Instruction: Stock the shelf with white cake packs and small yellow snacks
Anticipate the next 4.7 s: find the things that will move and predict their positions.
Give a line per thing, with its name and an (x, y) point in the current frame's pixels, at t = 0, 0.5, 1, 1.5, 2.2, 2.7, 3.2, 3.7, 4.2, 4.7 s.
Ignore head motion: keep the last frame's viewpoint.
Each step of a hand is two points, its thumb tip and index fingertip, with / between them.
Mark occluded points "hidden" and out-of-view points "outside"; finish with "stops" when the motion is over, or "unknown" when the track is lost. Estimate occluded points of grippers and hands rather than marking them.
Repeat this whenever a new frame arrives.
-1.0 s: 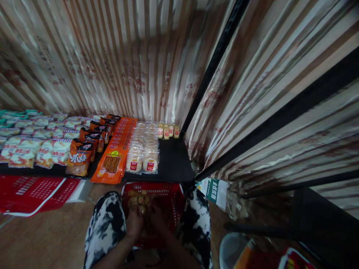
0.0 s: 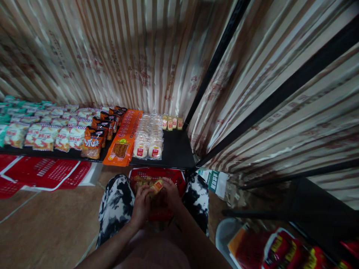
small yellow snack pack: (156, 187) (161, 183) (164, 179) (172, 170) (179, 152) (181, 142) (179, 130) (179, 125) (177, 124) (176, 124)
left hand: (147, 195)/(154, 192) (151, 181)/(155, 180) (159, 173)/(164, 173) (169, 168)/(174, 166) (178, 156)/(178, 153) (183, 145)/(185, 143) (181, 132)/(181, 130) (177, 127)/(173, 127) stops
right hand: (163, 183)/(162, 179) (167, 186)/(164, 180) (164, 187)/(165, 180) (169, 176)/(170, 174) (180, 157)/(182, 153) (180, 147)/(182, 143) (179, 135)/(182, 132) (177, 129)/(182, 125) (176, 129)/(180, 125) (176, 129)/(178, 127)

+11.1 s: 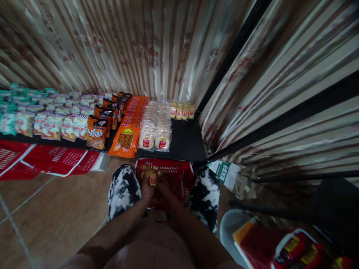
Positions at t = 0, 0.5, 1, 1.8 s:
small yellow snack pack: (153, 179) (158, 179) (166, 175) (177, 161)
right hand: (154, 180)/(154, 181) (161, 181)/(160, 180) (169, 178)/(167, 174) (180, 167)/(180, 161)

